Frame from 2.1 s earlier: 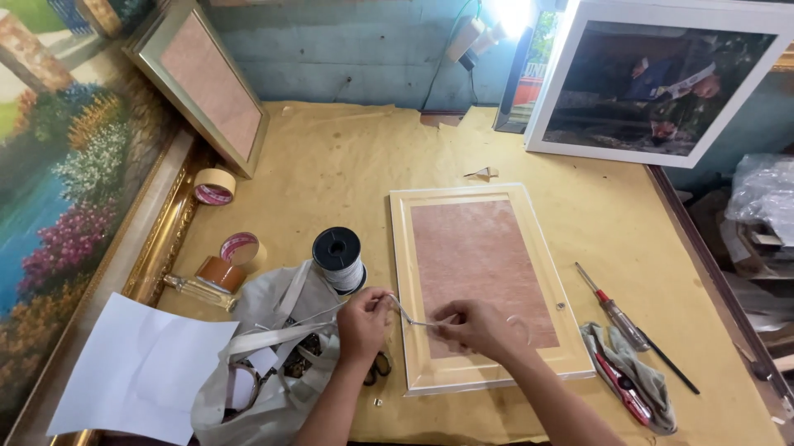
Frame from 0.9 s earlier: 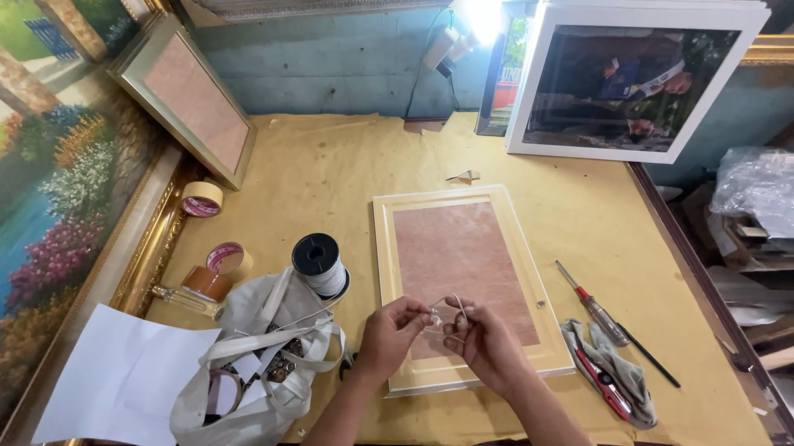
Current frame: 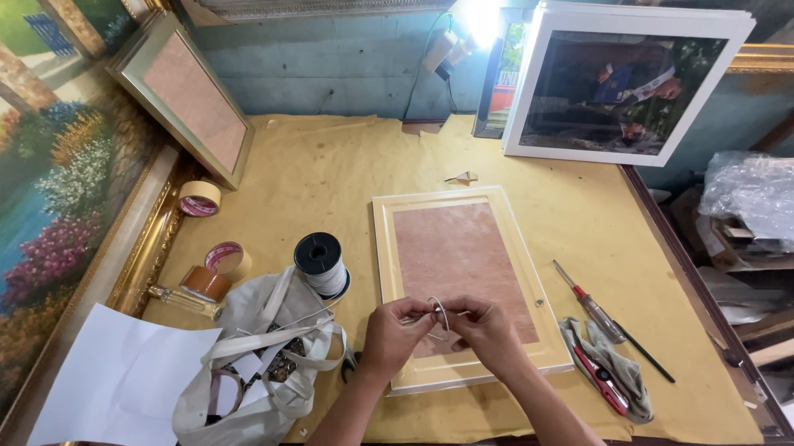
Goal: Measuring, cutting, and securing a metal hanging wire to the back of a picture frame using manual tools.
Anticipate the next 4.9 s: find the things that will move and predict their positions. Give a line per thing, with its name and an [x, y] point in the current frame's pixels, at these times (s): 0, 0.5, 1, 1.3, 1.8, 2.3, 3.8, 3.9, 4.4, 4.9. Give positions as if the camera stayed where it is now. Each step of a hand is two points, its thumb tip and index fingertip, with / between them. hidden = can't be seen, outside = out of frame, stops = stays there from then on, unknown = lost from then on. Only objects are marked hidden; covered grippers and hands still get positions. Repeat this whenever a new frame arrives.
short white hanging wire: [439, 315] [446, 292] [480, 313] [494, 318] [498, 321] [466, 327] [450, 331] [449, 331] [410, 303] [376, 285]
left hand: [438, 316]/[439, 310] [419, 342]/[398, 292] [420, 341]/[400, 294] [424, 343]/[402, 296] [605, 306]/[598, 302] [533, 308]/[536, 307] [393, 321]/[401, 311] [393, 320]/[399, 307] [416, 271]/[413, 255] [377, 330]/[364, 253]
right hand: [441, 315]/[435, 310] [502, 255]/[498, 268] [581, 265]/[581, 267] [604, 277]/[594, 284] [616, 303]/[614, 299] [589, 301]/[582, 296] [483, 329]/[465, 320] [481, 328]/[464, 322] [426, 321]/[416, 278] [383, 277]/[394, 302]

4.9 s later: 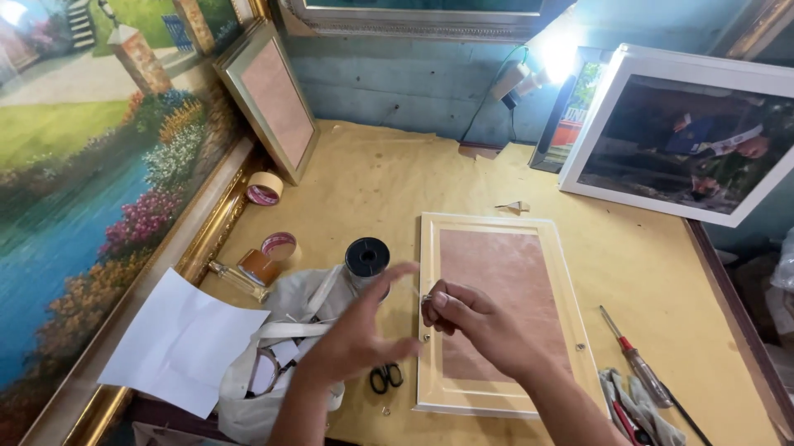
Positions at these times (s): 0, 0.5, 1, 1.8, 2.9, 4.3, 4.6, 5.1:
short white hanging wire: [424, 301] [361, 350] stops
long white hanging wire: hidden hidden hidden [402, 291] [373, 223] [362, 256] [466, 204] [475, 332]
black spool of white wire: [367, 264] [367, 264] [367, 264] [367, 264] [374, 279] [383, 280] stops
left hand: [424, 345]/[417, 268] [341, 356]/[353, 323] [357, 318]/[363, 315] [368, 256]/[349, 265] [368, 261]/[344, 216] [395, 182]/[412, 194] [374, 220]/[381, 232] [367, 314]/[367, 322]
right hand: [434, 295]/[440, 321] [412, 343]/[417, 328] [418, 339]/[412, 339] [426, 313]/[415, 316] [383, 227]/[381, 229] [426, 156]/[401, 164] [574, 177]/[566, 179] [613, 346]/[604, 343]

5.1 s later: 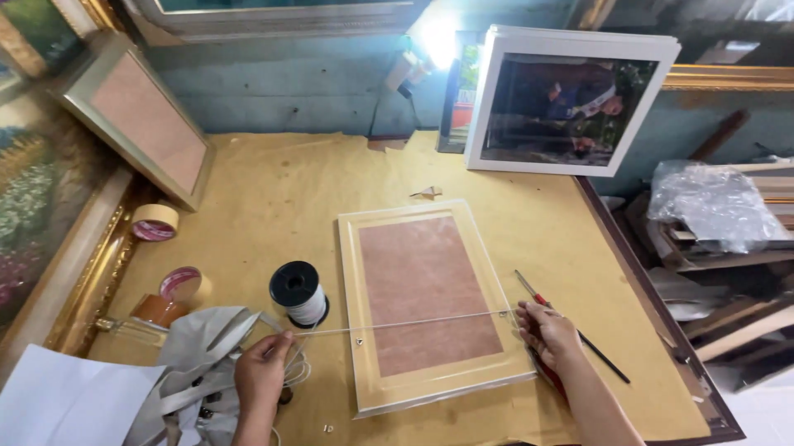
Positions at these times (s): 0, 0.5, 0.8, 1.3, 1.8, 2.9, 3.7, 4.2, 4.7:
long white hanging wire: [403, 323] [424, 323] [407, 312] [349, 321] [343, 206] [372, 319] [395, 331] [405, 327] [403, 333]
red utility knife: hidden [559, 385] [559, 385] [559, 385] [559, 385] [559, 385] [559, 385] [577, 378] [580, 348]
left hand: [288, 334]/[291, 342] [335, 316]/[332, 327] [359, 274]/[356, 276] [299, 233]/[197, 142] [266, 248]/[275, 249] [277, 271]/[282, 283] [321, 296]/[332, 297] [320, 294]/[307, 293] [315, 293]/[316, 293]
right hand: [528, 305]/[521, 304] [553, 251]/[545, 249] [362, 228]/[366, 256] [238, 155]/[247, 175] [413, 144]/[427, 174] [468, 301]/[486, 274] [441, 312]/[434, 313] [560, 362]/[567, 369] [574, 368]/[576, 363]

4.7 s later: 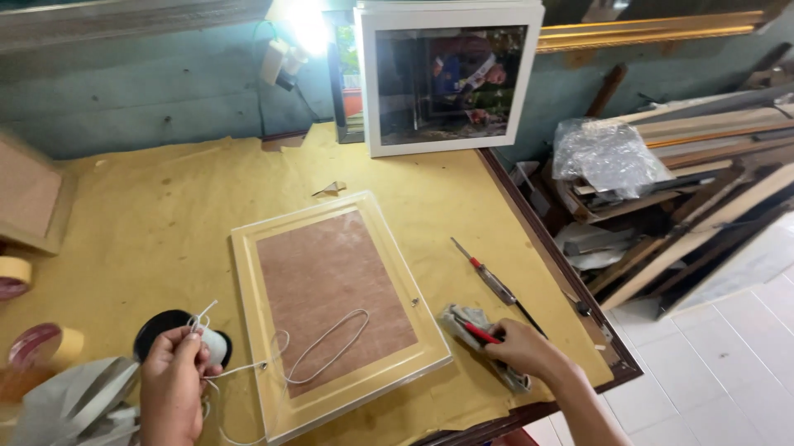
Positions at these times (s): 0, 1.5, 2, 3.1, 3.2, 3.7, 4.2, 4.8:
long white hanging wire: [310, 353] [188, 432] [233, 407] [318, 384] [318, 384] [310, 377] [299, 393] [291, 407]
red utility knife: [481, 334] [200, 313] [348, 231] [442, 280] [459, 293] stops
left hand: [198, 333]/[199, 333] [137, 326]/[145, 334] [141, 326]/[146, 338] [279, 361]/[277, 373] [288, 351]/[293, 359] [304, 355]/[311, 363] [282, 371]/[280, 358] [282, 367]/[277, 367]
right hand: [484, 352]/[488, 345] [201, 337]/[207, 309] [341, 245]/[350, 243] [423, 311]/[426, 293] [378, 321]/[377, 318] [300, 346]/[294, 343] [299, 347]/[304, 349] [293, 367]/[295, 376]

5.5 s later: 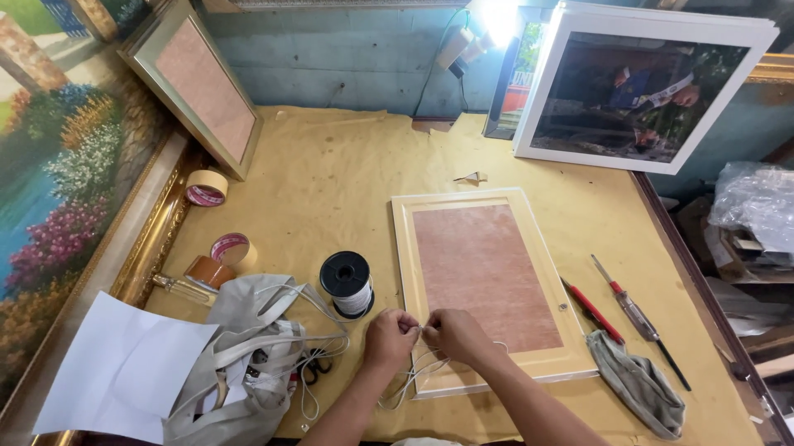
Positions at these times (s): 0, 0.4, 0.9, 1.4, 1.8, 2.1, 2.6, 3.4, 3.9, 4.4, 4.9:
right hand: [428, 332]/[432, 342] [428, 330]/[436, 339] [425, 327]/[430, 333] [432, 327]/[427, 329] stops

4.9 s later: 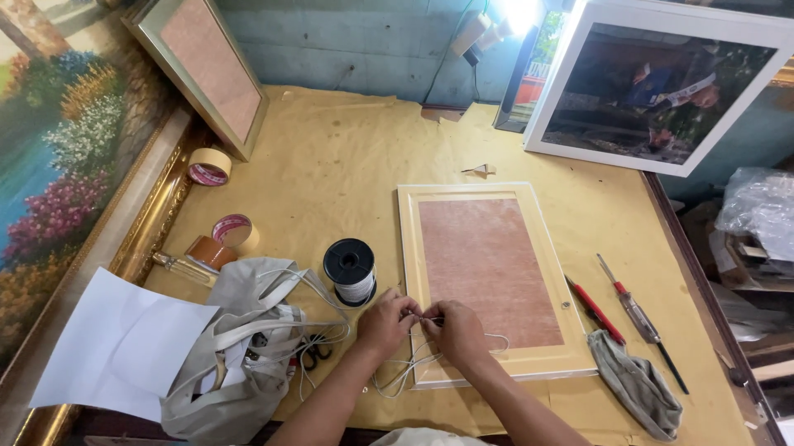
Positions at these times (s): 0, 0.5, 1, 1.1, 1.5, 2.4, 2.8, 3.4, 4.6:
long white hanging wire: [407, 361] [407, 360] [407, 359] [408, 360] [409, 358] [407, 360] [421, 344] [436, 335] [432, 323]
left hand: [415, 316]/[417, 318] [404, 318]/[415, 303] [402, 303]/[406, 301] [405, 310]/[406, 303] [404, 302]/[409, 297] [407, 307]/[409, 292] [414, 299]/[417, 297] [442, 298]/[444, 297] [420, 282]/[409, 271]
right hand: [426, 322]/[427, 320] [429, 323]/[426, 324] [423, 323]/[427, 319] [423, 325]/[428, 320] [416, 311]/[416, 302] [412, 305]/[417, 307] [466, 326]/[457, 320] [483, 300]/[475, 290] [449, 293]/[454, 276]

